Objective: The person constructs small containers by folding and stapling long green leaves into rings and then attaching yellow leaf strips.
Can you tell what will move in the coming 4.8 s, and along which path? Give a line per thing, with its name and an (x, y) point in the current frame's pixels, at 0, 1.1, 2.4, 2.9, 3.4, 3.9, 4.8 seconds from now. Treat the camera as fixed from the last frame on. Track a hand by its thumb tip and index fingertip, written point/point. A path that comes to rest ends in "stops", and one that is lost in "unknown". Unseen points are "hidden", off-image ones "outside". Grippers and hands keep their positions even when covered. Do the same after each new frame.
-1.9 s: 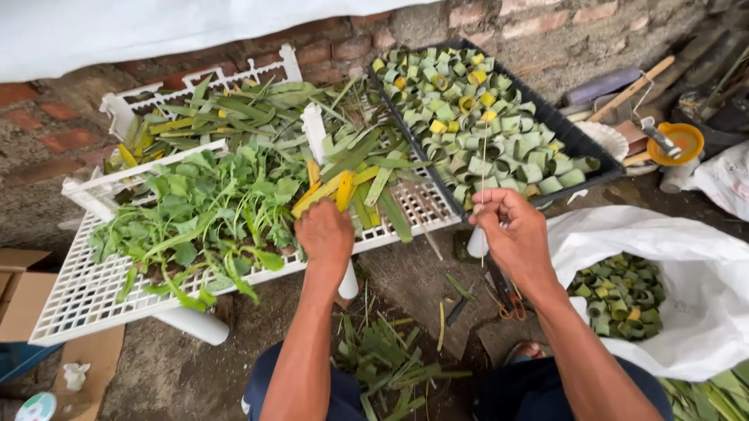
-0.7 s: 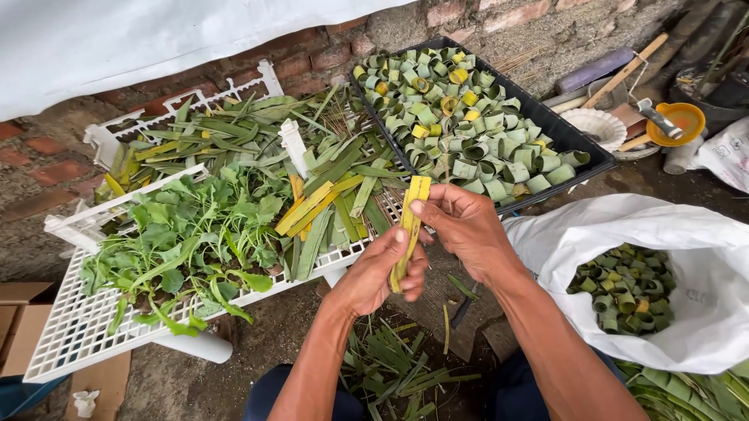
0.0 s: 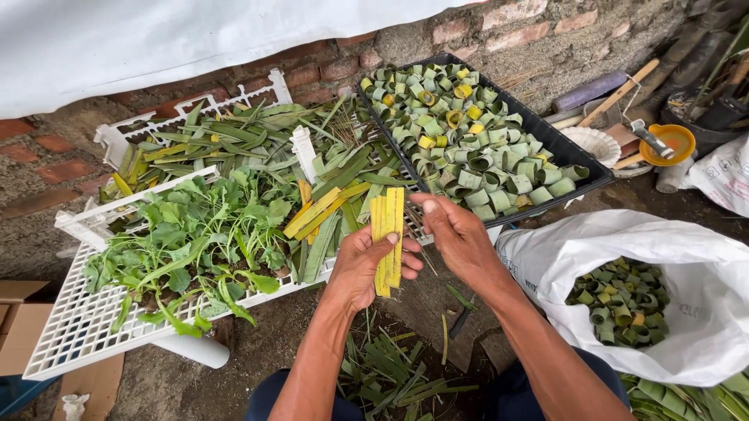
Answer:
yellow leaf strip: (394, 234) (364, 229) (437, 253) (429, 259) (429, 269) (416, 258) (440, 325)
yellow leaf strip: (379, 228) (347, 218) (402, 251) (391, 254) (388, 259) (359, 251) (389, 314)
thin wooden stick: (417, 219) (413, 234) hidden hidden hidden hidden hidden
left hand: (398, 237)/(407, 230) (363, 220)/(375, 218) (430, 268)/(428, 273) (425, 264)/(428, 268) (428, 273)/(425, 276) (395, 251)/(393, 232) (422, 316)/(430, 313)
right hand: (437, 203)/(419, 193) (422, 240)/(406, 224) (473, 212)/(462, 199) (441, 224)/(436, 209) (447, 226)/(435, 215) (412, 259)/(408, 245) (435, 321)/(435, 309)

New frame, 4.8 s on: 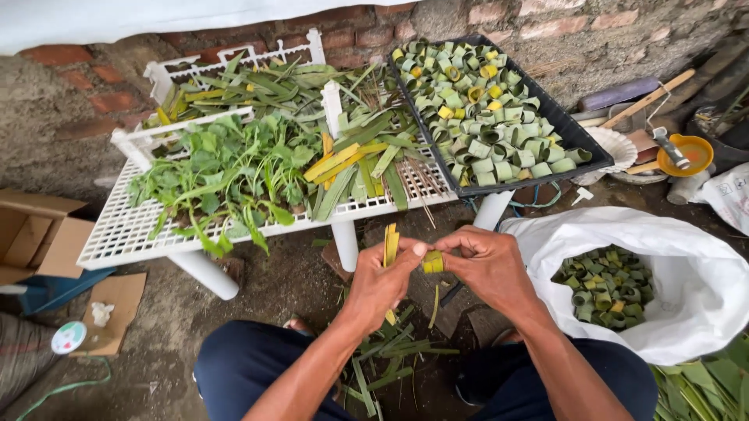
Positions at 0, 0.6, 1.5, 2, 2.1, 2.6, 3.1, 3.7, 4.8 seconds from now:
yellow leaf strip: (433, 262) (444, 179) (456, 179) (432, 174) (425, 173) (416, 167) (430, 169) stops
yellow leaf strip: (391, 248) (409, 171) (423, 158) (395, 171) (389, 173) (398, 178) (429, 199) (394, 175) (450, 207)
yellow leaf strip: hidden hidden hidden hidden hidden hidden hidden (396, 186) (393, 335)
left hand: (419, 252)/(426, 253) (445, 190)/(432, 192) (456, 182)/(454, 182) (433, 176)/(429, 171) (428, 175)/(423, 169) (420, 178)/(422, 169) (425, 190)/(437, 174) (422, 184)/(429, 179) (431, 194)/(437, 185)
right hand: (429, 259)/(431, 249) (444, 179)/(451, 171) (466, 180)/(461, 173) (470, 169)/(454, 151) (452, 174)/(443, 156) (428, 178)/(423, 161) (444, 189)/(435, 170) (440, 178)/(436, 172) (441, 181)/(436, 177)

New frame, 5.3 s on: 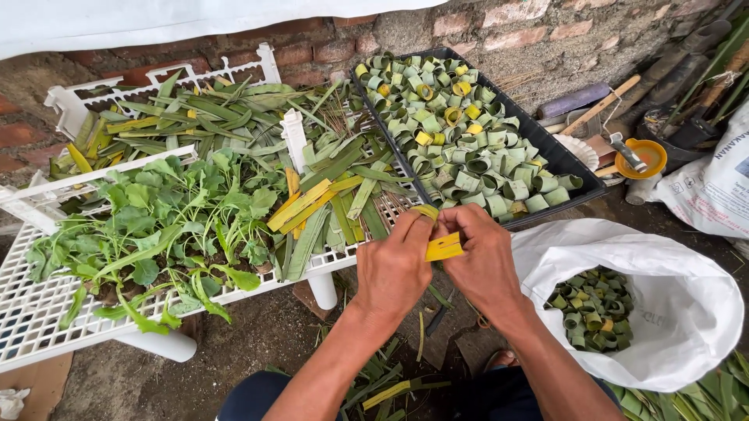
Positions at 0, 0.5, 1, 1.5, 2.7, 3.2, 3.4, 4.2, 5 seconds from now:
yellow leaf strip: (426, 212) (435, 213) (490, 141) stops
yellow leaf strip: (444, 248) (397, 216) (393, 234) (403, 268) (419, 235) (429, 243) (428, 243) (422, 244) (410, 224)
left hand: (424, 234)/(432, 225) (437, 224)/(438, 222) (415, 206)/(424, 225) (416, 225)/(426, 250) (402, 235)/(391, 204) (411, 255)/(422, 217) (413, 254)/(424, 220) (429, 245)/(422, 246) (409, 230)/(414, 219)
right hand: (442, 228)/(436, 228) (439, 210)/(441, 218) (485, 175)/(502, 147) (432, 236)/(432, 219) (425, 239)/(421, 226) (426, 238)/(431, 216) (427, 237)/(433, 206) (429, 237)/(426, 232) (427, 244)/(423, 221)

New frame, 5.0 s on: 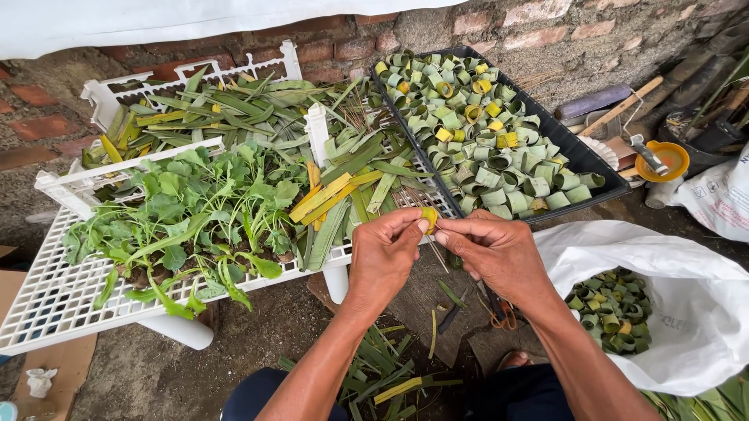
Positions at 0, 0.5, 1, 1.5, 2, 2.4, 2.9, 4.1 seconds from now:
yellow leaf strip: (428, 219) (433, 215) (438, 209) (432, 221) (438, 232) (433, 234) (434, 234) (440, 214)
left hand: (428, 224)/(432, 214) (422, 237)/(438, 222) (427, 229)/(444, 213) (427, 231)/(433, 224) (435, 239)/(443, 233) (428, 243)/(440, 239) (431, 245)/(441, 240) (440, 237)/(452, 231)
right hand: (445, 239)/(441, 216) (444, 240)/(441, 219) (447, 228)/(446, 215) (461, 221)/(450, 215) (462, 229)/(449, 229) (457, 234)/(445, 232) (457, 235)/(445, 236) (458, 225)/(451, 223)

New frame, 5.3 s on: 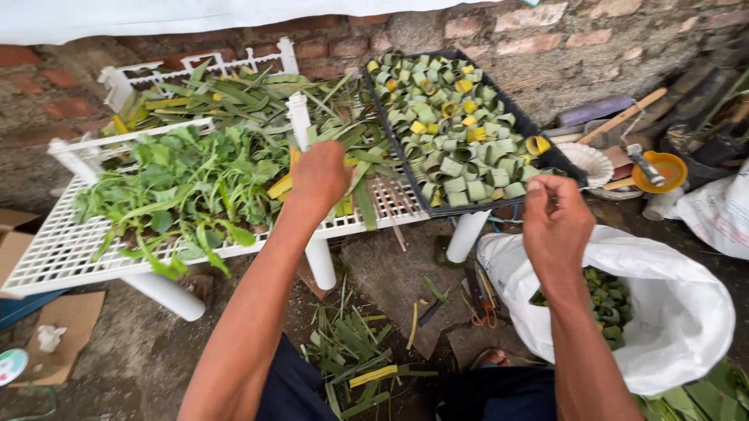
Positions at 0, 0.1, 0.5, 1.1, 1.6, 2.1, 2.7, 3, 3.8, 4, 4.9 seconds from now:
green leaf strip: hidden hidden hidden (328, 176) (359, 214) (318, 189) (350, 204) (337, 198) (373, 215) (372, 215) (378, 202)
bunch of green leaf strips: hidden hidden hidden hidden hidden (329, 206) (335, 170) (324, 165) (352, 191) stops
left hand: (354, 173)/(338, 169) (325, 205)/(308, 198) (305, 226)/(303, 224) (319, 202)/(324, 199) (365, 217)/(363, 210) (320, 175)/(325, 175) (364, 179)/(374, 174) (346, 180)/(361, 173) (378, 205)/(389, 213) (373, 201)/(380, 212) (371, 205)/(376, 214)
right hand: (538, 187)/(535, 183) (533, 190)/(528, 185) (491, 189)/(486, 186) (399, 199)/(399, 191) (371, 209)/(370, 210) (352, 253)/(346, 255) (353, 232)/(349, 228) (366, 225)/(359, 224) (396, 187)/(412, 161) (399, 188)/(404, 169) (401, 193)/(406, 156)

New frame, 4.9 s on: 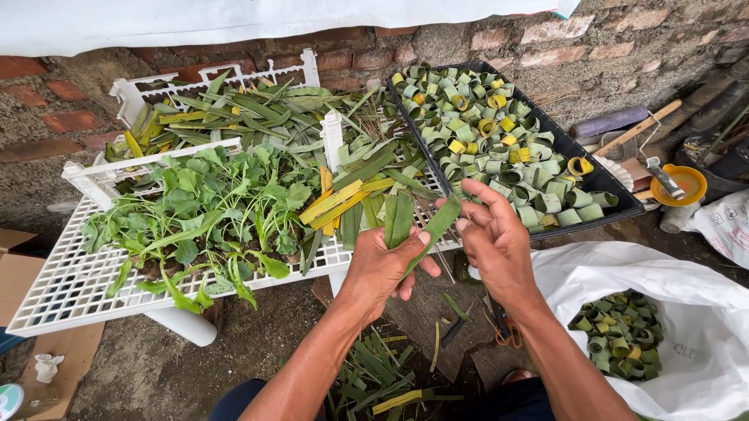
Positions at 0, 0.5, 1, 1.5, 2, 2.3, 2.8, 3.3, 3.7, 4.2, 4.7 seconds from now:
thin wooden stick: hidden hidden hidden hidden hidden hidden hidden (444, 228) (436, 241) (435, 242) hidden
green leaf strip: (433, 232) (434, 235) (447, 255) (431, 238) (436, 241) (435, 242) (432, 241) (427, 234) (424, 226) (431, 224) (432, 243)
bunch of green leaf strips: (398, 222) (394, 218) (412, 234) (395, 216) (406, 225) (404, 220) (400, 221) (383, 212) (382, 210) (405, 218) (426, 234)
left hand: (426, 235)/(430, 244) (426, 238)/(427, 230) (446, 262)/(441, 257) (420, 230)/(413, 205) (425, 237)/(433, 225) (429, 232)/(433, 230) (432, 242)/(427, 241) (429, 234)/(421, 230) (426, 229)/(417, 220) (425, 228)/(423, 215) (422, 238)/(432, 228)
right hand: (459, 223)/(464, 182) (459, 220)/(472, 190) (476, 215)/(462, 206) (437, 239)/(436, 225) (438, 241)/(442, 229) (445, 235)/(441, 228) (443, 243)/(441, 231) (457, 227)/(439, 211) (441, 245)/(438, 224) (441, 243)/(439, 224) (439, 242)/(436, 233)

